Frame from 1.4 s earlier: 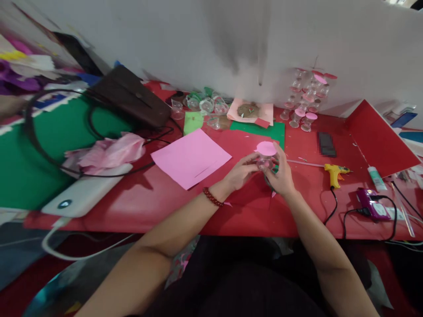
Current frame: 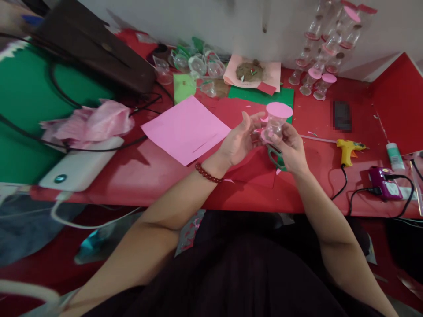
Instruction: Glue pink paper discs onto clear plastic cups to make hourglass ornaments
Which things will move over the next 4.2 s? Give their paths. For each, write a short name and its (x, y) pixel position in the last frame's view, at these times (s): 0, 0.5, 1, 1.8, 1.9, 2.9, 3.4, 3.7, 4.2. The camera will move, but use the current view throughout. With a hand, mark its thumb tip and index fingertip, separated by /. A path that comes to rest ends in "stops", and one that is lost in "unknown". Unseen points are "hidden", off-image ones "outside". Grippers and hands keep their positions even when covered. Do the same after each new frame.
clear plastic hourglass with pink discs: (274, 122) (261, 133) (242, 116) (244, 114) (244, 115) (244, 118) (241, 114) stops
green-handled scissors: (275, 156) (275, 156) (270, 147) (277, 134) (278, 132) (277, 132) (281, 127) (279, 129) (278, 130)
left hand: (251, 109)/(267, 118) (260, 123)/(265, 122) (236, 105)/(238, 105) (237, 107)/(245, 104) (237, 109)/(245, 104) (237, 112)/(245, 95) (232, 104)/(238, 103) (234, 106)/(236, 104) (236, 108)/(239, 101)
right hand: (270, 132)/(269, 121) (264, 141)/(271, 119) (276, 156)/(273, 147) unknown

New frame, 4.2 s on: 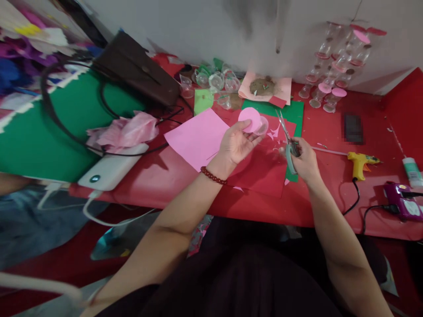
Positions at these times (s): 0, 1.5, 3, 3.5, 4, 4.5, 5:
clear plastic hourglass with pink discs: (254, 123) (261, 123) (257, 120) (257, 121) (262, 124) (272, 141) (278, 141)
green-handled scissors: (290, 144) (286, 144) (285, 144) (294, 138) (278, 156) (282, 161) (282, 161)
left hand: (249, 121)/(252, 114) (251, 127)/(256, 127) (249, 123)/(258, 126) (249, 124)/(255, 126) (249, 118)/(258, 123) (263, 129)/(270, 136) (262, 124)/(279, 139)
right hand: (277, 147)/(287, 143) (277, 148)/(280, 144) (274, 150)/(279, 145) (282, 145)/(286, 145) (279, 163)/(281, 156) (275, 155)/(279, 137) (273, 153)/(274, 145)

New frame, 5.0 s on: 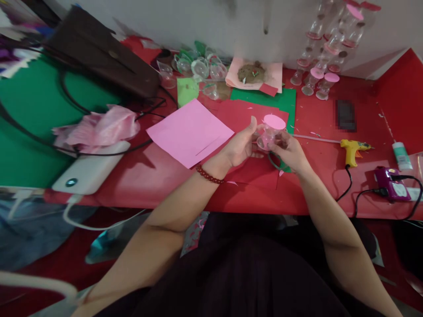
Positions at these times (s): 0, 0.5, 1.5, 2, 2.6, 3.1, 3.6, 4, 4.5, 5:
clear plastic hourglass with pink discs: (270, 131) (277, 127) (357, 71) (340, 70) (341, 64) stops
clear plastic hourglass without discs: (215, 91) (215, 91) (215, 91) (215, 91) (215, 91) (215, 91) (214, 89) (216, 91) (269, 130) (268, 133)
left hand: (253, 114)/(271, 130) (266, 130)/(270, 128) (264, 144)/(282, 134) (260, 144)/(280, 134) (263, 140)/(270, 139) (264, 139)/(268, 138) (215, 95)/(207, 85) (220, 99)/(218, 100) (273, 138)/(270, 127) (266, 138)/(270, 122)
right hand: (266, 144)/(267, 136) (269, 138)/(272, 131) (339, 79)/(348, 76) (328, 80)/(337, 74) (322, 92)/(327, 81) (276, 141)/(272, 137) (273, 142)/(268, 143) (273, 142)/(269, 144) (279, 133)/(274, 129) (270, 141)/(267, 138)

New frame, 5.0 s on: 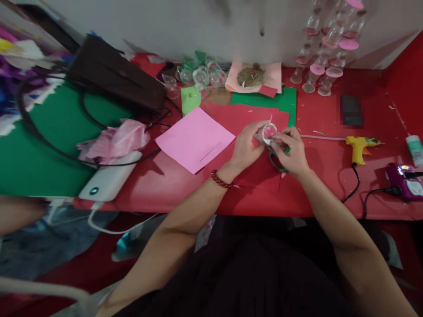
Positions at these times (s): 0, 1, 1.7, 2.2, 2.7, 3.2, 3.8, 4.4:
green-handled scissors: (275, 159) (275, 159) (275, 159) (275, 159) (275, 159) (275, 159) (277, 151) (277, 144)
clear plastic hourglass without discs: (268, 135) (265, 140) (252, 131) (259, 136) (267, 145) (256, 137) (254, 130) (243, 122)
left hand: (267, 140)/(270, 124) (264, 142)/(265, 141) (269, 132)/(255, 129) (271, 139)/(265, 134) (267, 146)/(266, 148) (263, 138)/(259, 137) (258, 124)/(261, 123) (236, 109)/(248, 111)
right hand: (271, 142)/(268, 139) (262, 146)/(264, 152) (267, 169)/(270, 171) (264, 149)/(266, 146) (266, 148)/(269, 156) (263, 161)/(269, 169) (280, 161)/(276, 149) (280, 151)/(281, 138)

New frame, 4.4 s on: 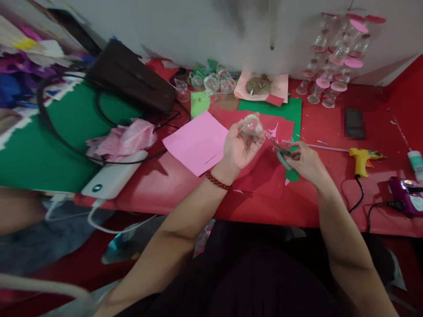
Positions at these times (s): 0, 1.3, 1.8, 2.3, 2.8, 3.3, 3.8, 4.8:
green-handled scissors: (282, 151) (275, 150) (278, 150) (275, 150) (276, 151) (275, 151) (276, 151) (273, 153)
clear plastic hourglass without discs: (251, 129) (256, 139) (252, 137) (253, 138) (251, 138) stops
left hand: (245, 116)/(256, 119) (239, 114)/(257, 137) (235, 113)/(256, 135) (242, 115)/(254, 137) (241, 119)/(249, 137) (241, 120)/(252, 133) (237, 117)/(251, 133) (236, 120)/(247, 127)
right hand: (284, 159)/(286, 146) (268, 161)/(272, 146) (270, 157)/(275, 149) (268, 160)/(274, 150) (269, 156)/(273, 156) (266, 158)/(274, 152) (267, 157)/(274, 154) (261, 158)/(271, 160)

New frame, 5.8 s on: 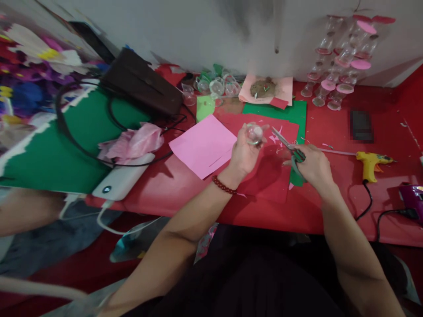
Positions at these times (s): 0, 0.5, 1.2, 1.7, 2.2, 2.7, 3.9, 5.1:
green-handled scissors: (291, 150) (295, 159) (310, 161) stops
clear plastic hourglass without discs: (254, 136) (269, 146) (282, 157) (287, 161) stops
left hand: (245, 124)/(255, 127) (263, 125)/(272, 138) (293, 157)/(284, 155) (292, 161)/(289, 165) (294, 160)/(289, 166) (290, 155)/(288, 164) (294, 162)/(286, 170) (292, 164)/(289, 167)
right hand: (285, 157)/(290, 151) (301, 164)/(298, 159) (278, 163)/(276, 149) (274, 165)/(278, 162) (272, 167)/(279, 164) (272, 167)/(278, 163) (274, 167)/(281, 164) (276, 168)/(282, 164)

